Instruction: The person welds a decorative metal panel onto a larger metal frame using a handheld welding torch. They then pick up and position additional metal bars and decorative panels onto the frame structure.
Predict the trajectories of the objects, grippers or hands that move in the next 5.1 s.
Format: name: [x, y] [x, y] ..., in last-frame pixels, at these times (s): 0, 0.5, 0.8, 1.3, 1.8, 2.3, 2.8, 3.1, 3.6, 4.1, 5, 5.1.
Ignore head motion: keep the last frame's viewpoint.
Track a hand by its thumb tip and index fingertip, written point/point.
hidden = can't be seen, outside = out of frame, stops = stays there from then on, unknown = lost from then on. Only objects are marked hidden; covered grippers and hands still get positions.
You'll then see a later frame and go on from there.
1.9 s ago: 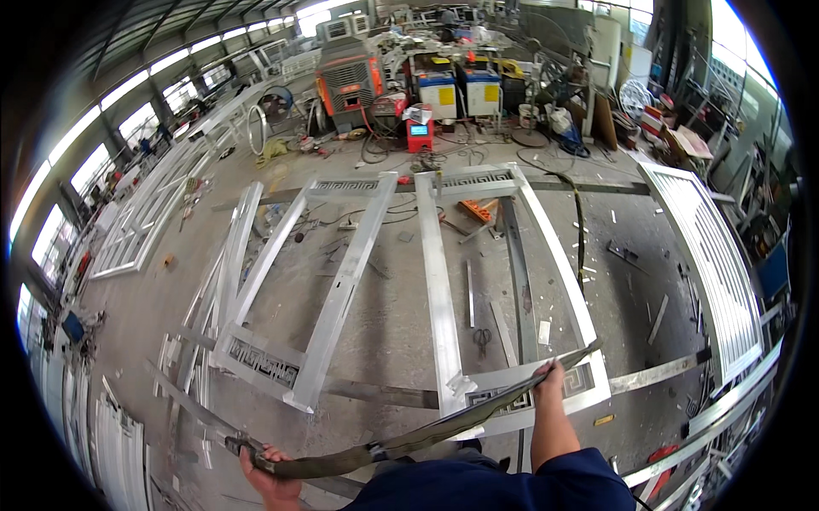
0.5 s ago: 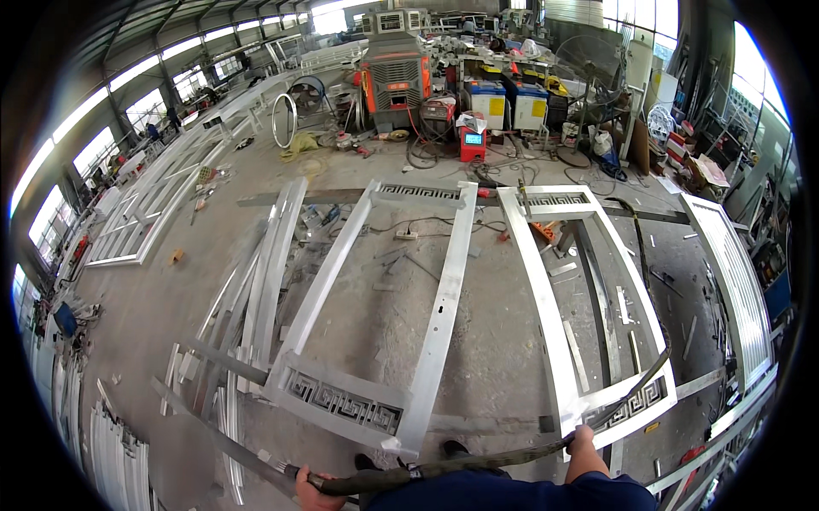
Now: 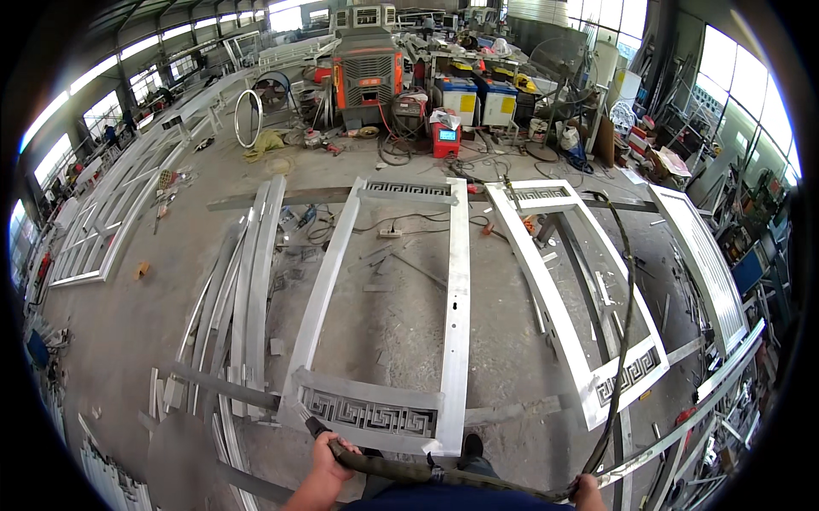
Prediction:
handheld welding torch with sleeved cable: [317, 429] [387, 393] [464, 383] [512, 420] [509, 429] [514, 440] [511, 442] [509, 443] [505, 444] stops
left hand: [333, 433]/[336, 442] [418, 416]/[420, 425] [499, 422]/[507, 429] [441, 427]/[430, 425] [363, 481]/[350, 483] [361, 476]/[356, 483] [359, 477]/[354, 482] [357, 481]/[349, 488] stops
right hand: [576, 473]/[575, 477] [506, 420]/[512, 414] [461, 372]/[450, 377] [509, 403]/[499, 416] [506, 408]/[497, 422] [508, 420]/[499, 434] [507, 423]/[497, 437] [506, 424]/[497, 437] [502, 422]/[491, 436] stops

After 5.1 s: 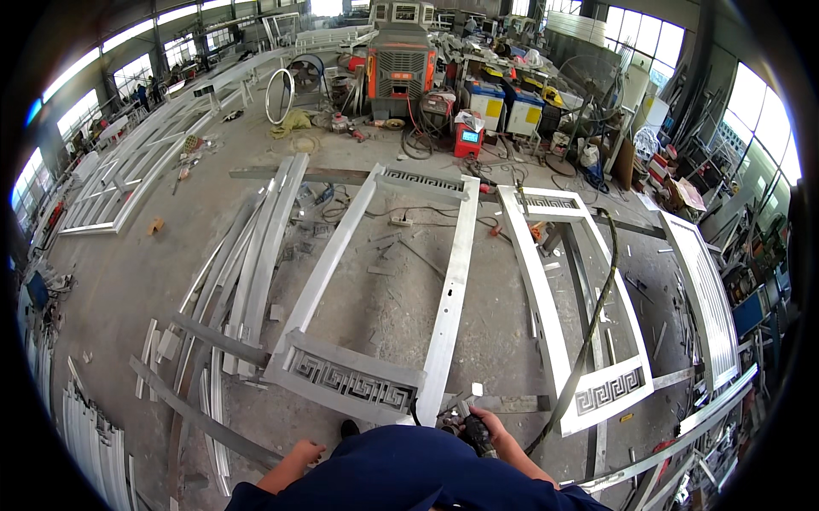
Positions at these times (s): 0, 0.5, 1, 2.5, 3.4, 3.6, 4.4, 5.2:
left hand: [327, 447]/[318, 450] [326, 448]/[318, 450] [325, 449]/[318, 453] [327, 446]/[318, 449] [328, 448]/[321, 452] [328, 449]/[320, 452] [327, 450]/[320, 452] [330, 461]/[324, 466]

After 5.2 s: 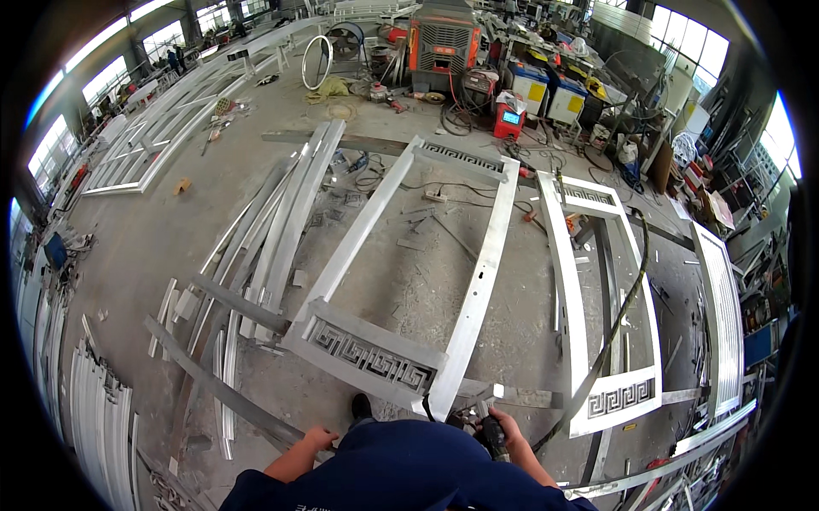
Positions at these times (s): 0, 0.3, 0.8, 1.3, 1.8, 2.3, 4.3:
handheld welding torch with sleeved cable: [488, 428] [485, 434] [479, 459] [453, 459] [417, 451] [416, 459] [440, 417]
left hand: [338, 436]/[331, 440] [337, 442]/[332, 447] [350, 455]/[338, 460] [347, 448]/[337, 446] [341, 422]/[333, 417] [389, 413]/[396, 393] [422, 406]/[424, 388]
right hand: [490, 409]/[478, 420] [488, 417]/[476, 428] [476, 453]/[474, 458] [444, 466]/[453, 463] [400, 459]/[420, 459] [398, 468]/[419, 467] [454, 429]/[456, 421]

